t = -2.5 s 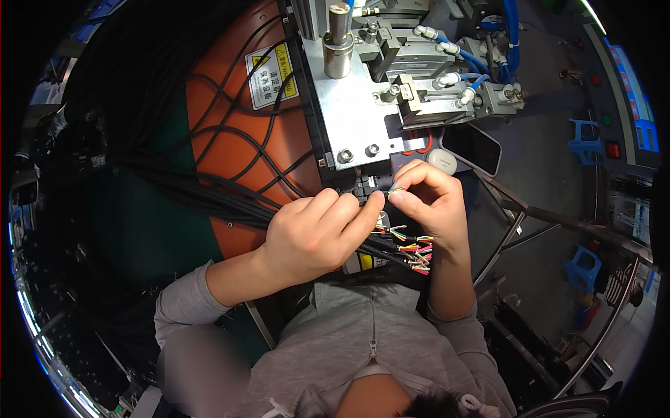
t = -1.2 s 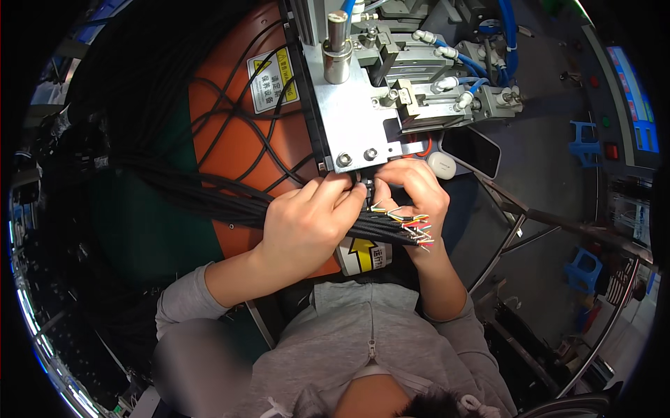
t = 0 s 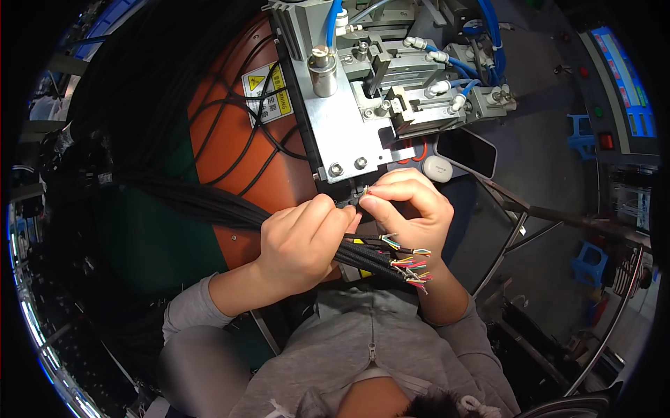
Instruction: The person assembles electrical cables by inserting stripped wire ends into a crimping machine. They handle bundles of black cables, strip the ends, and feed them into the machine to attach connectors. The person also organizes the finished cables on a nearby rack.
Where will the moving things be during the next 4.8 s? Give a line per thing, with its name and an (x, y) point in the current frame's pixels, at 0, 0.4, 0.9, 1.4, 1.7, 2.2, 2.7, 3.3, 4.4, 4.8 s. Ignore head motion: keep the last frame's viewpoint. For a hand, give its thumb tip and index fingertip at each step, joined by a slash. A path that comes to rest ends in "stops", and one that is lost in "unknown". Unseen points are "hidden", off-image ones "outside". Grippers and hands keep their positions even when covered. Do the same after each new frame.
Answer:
left hand: (353, 220)/(344, 214) (346, 223)/(353, 208) (345, 214)/(366, 198) (345, 213)/(363, 195) (345, 211)/(352, 196) (357, 222)/(365, 197) (359, 224)/(355, 211) (348, 230)/(368, 206) (335, 220)/(343, 201) (352, 228)/(358, 203)
right hand: (362, 203)/(371, 194) (381, 206)/(387, 203) (382, 186)/(385, 183) (378, 187)/(383, 189) (373, 183)/(378, 183) (382, 219)/(387, 202) (365, 204)/(370, 191) (389, 206)/(395, 202) (373, 184)/(378, 187) (395, 219)/(400, 206)

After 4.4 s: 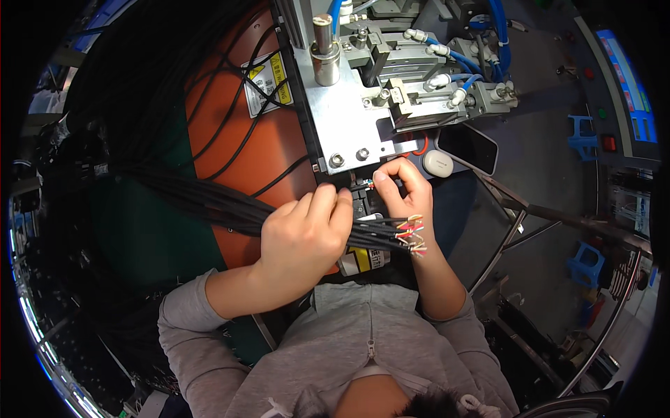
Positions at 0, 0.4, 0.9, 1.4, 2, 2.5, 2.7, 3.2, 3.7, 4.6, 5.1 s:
left hand: (334, 214)/(342, 195) (351, 222)/(358, 197) (361, 218)/(354, 208) (351, 222)/(347, 215) (348, 226)/(355, 212) (352, 230)/(355, 215) (345, 226)/(354, 211) (351, 222)/(356, 213) (349, 211)/(353, 207) (345, 209)/(364, 187) (340, 206)/(351, 188)
right hand: (373, 177)/(378, 181) (395, 214)/(401, 201) (369, 199)/(378, 185) (371, 196)/(388, 192) (376, 203)/(388, 192) (381, 210)/(394, 200) (379, 198)/(393, 195) (380, 202)/(392, 194) (383, 199)/(390, 196) (380, 183)/(382, 182) (376, 178)/(376, 181)

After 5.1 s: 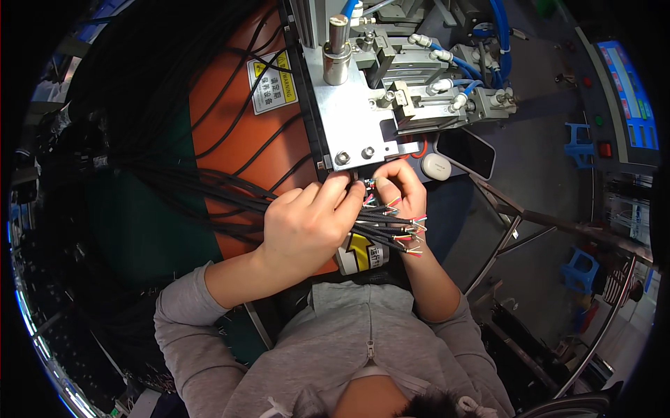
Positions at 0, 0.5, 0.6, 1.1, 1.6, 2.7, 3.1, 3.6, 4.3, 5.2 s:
bundle of black cables: (230, 194) (222, 184) (220, 174) (232, 135) (237, 143) (234, 193) (237, 194) (242, 196) (230, 194) (226, 193)
left hand: (342, 203)/(354, 185) (342, 209)/(339, 205) (353, 206)/(352, 197) (402, 150)/(394, 141) (398, 168)/(391, 157) (345, 221)/(359, 198) (351, 219)/(365, 195) (350, 209)/(369, 188) (342, 204)/(354, 187) (350, 225)/(366, 197)
right hand: (377, 177)/(377, 180) (371, 211)/(364, 185) (382, 216)/(378, 185) (307, 161)/(302, 145) (316, 150)/(315, 140) (390, 202)/(396, 199) (385, 202)/(396, 193) (385, 180)/(391, 182) (379, 176)/(380, 181) (372, 209)/(385, 201)

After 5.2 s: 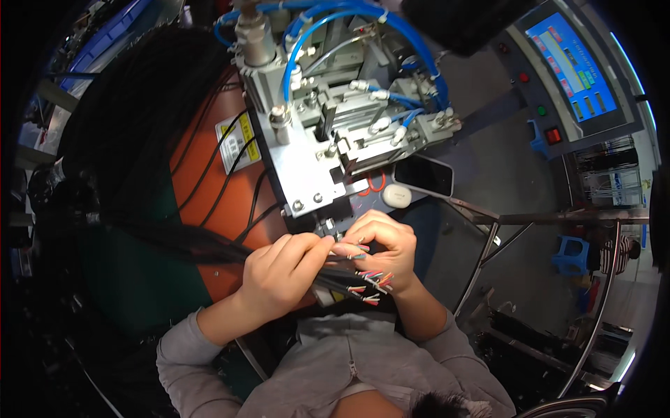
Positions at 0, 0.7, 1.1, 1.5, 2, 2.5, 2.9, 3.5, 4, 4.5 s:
bundle of black cables: (209, 246) (210, 241) (212, 242) (214, 242) (218, 245) (216, 246) (212, 245) (202, 234) (210, 237) (214, 243)
left hand: (318, 263)/(326, 237) (323, 257)/(323, 242) (322, 258)/(326, 242) (318, 256)/(327, 236) (316, 252)/(330, 226) (313, 244)/(324, 226) (303, 254)/(308, 234) (323, 254)/(322, 240) (327, 254)/(322, 248) (316, 256)/(333, 235)
right hand: (337, 246)/(347, 237) (342, 235)/(350, 228) (351, 240)/(362, 232) (352, 235)/(361, 229) (344, 218)/(348, 216) (347, 218)/(350, 222) (347, 214)/(347, 213) (337, 245)/(345, 235) (340, 233)/(348, 228) (352, 231)/(356, 227)

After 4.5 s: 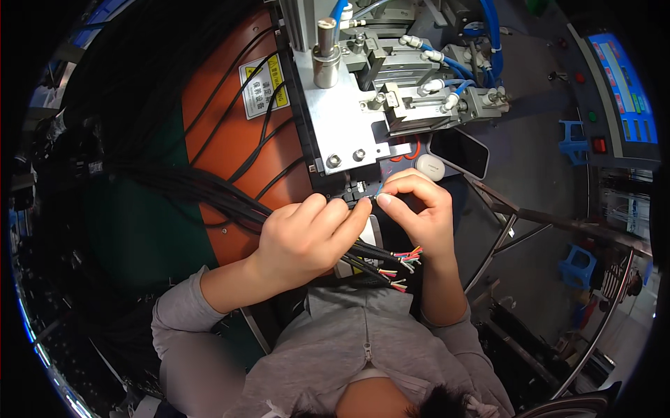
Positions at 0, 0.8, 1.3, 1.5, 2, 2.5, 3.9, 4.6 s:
left hand: (339, 221)/(362, 201) (337, 211)/(349, 188) (329, 214)/(338, 197) (328, 209)/(329, 195) (356, 231)/(363, 207) (352, 221)/(352, 210) (337, 216)/(351, 192) (326, 212)/(332, 199)
right hand: (382, 198)/(386, 195) (375, 182)/(375, 187) (373, 182)/(378, 179) (385, 222)/(385, 210) (373, 220)/(384, 208) (369, 200)/(381, 196) (372, 185)/(377, 187) (369, 180)/(373, 184)

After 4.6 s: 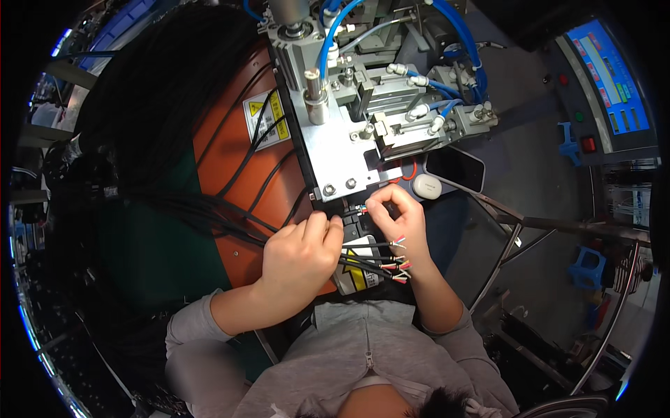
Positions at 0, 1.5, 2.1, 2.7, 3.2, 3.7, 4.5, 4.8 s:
bundle of black cables: (224, 217) (231, 217) (233, 223) (231, 219) (231, 219) (232, 215) (233, 216) (237, 220)
left hand: (329, 234)/(333, 223) (346, 242)/(348, 233) (340, 242)/(359, 215) (340, 230)/(348, 213) (343, 236)/(339, 218) (368, 255)/(366, 228) (340, 239)/(347, 222) (343, 238)/(361, 222)
right hand: (369, 203)/(373, 206) (368, 222)/(378, 219) (372, 207)/(375, 206) (372, 205)/(373, 210) (389, 253)/(392, 233) (374, 244)/(384, 230) (371, 226)/(382, 220) (376, 213)/(380, 211)

